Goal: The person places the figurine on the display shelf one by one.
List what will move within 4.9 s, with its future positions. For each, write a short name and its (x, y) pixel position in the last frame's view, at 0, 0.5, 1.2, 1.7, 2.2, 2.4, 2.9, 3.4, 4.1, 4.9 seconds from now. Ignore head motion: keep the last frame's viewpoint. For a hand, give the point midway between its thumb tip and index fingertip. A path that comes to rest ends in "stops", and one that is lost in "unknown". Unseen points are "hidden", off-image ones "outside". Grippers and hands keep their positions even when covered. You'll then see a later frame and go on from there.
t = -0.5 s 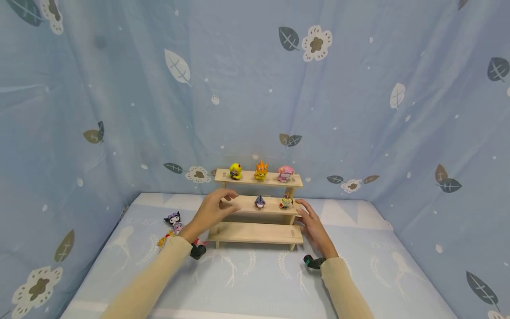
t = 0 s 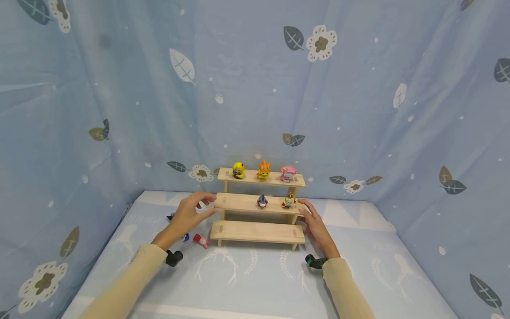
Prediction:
black and purple Kuromi figurine: (171, 217) (171, 217) (176, 215) (176, 215) (177, 214) (177, 215) (176, 213) (176, 213) (177, 207) (189, 203)
left hand: (214, 206) (189, 212) (175, 215) (174, 215) (173, 217) (173, 217) (174, 216) (175, 216) (176, 209) (189, 206)

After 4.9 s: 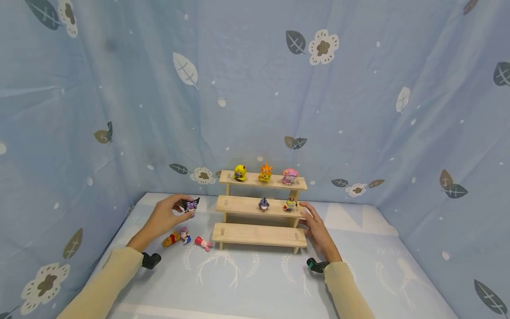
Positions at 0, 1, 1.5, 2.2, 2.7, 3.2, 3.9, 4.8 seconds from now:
black and purple Kuromi figurine: (190, 206) (203, 203) (215, 199) (228, 197) (234, 198) stops
left hand: (191, 208) (205, 204) (216, 200) (228, 199) (235, 199) stops

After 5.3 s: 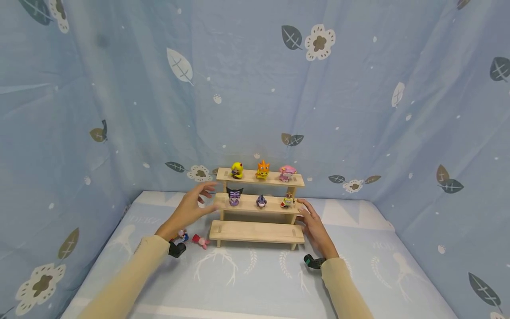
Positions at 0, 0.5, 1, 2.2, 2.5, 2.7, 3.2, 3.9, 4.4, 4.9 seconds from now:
Winnie the Pooh figurine: (171, 237) (171, 237) (171, 237) (173, 239) (174, 243) (174, 242) (172, 247) (175, 229) (180, 222) (179, 225)
left hand: (215, 195) (194, 208) (177, 227) (172, 235) (173, 237) (175, 237) (175, 248) (177, 230) (181, 223) (182, 224)

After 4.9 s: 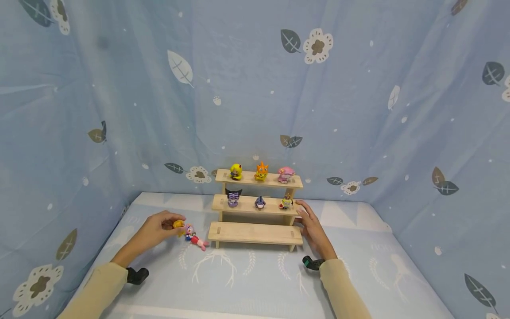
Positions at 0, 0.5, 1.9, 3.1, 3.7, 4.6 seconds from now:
Winnie the Pooh figurine: (178, 226) (172, 236) (183, 227) (206, 219) (223, 220) (245, 224)
left hand: (181, 225) (173, 239) (185, 228) (208, 219) (224, 220) (247, 224)

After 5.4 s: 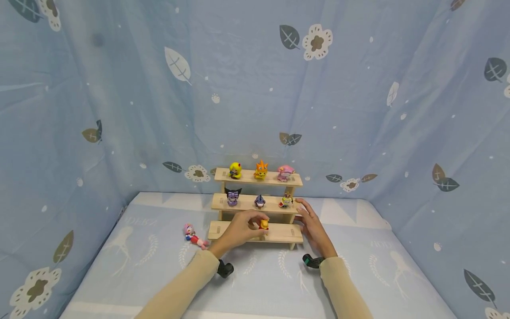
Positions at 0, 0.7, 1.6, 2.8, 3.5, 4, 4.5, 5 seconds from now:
Winnie the Pooh figurine: (264, 226) (277, 229) (282, 230) stops
left hand: (266, 227) (280, 229) (284, 230) (276, 230) (243, 234) (208, 230) (188, 236) (184, 241)

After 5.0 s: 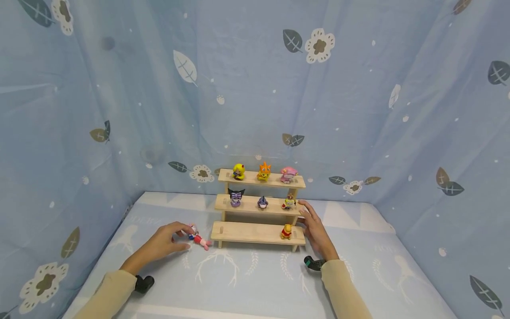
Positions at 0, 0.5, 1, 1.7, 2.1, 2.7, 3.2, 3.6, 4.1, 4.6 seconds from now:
pink, white and blue figurine: (192, 233) (193, 231) (193, 227) (191, 226) (193, 221) (199, 218) (210, 219) (222, 221) (240, 222) (255, 223)
left hand: (188, 240) (190, 229) (195, 229) (191, 227) (193, 222) (200, 219) (211, 220) (223, 222) (241, 224) (256, 224)

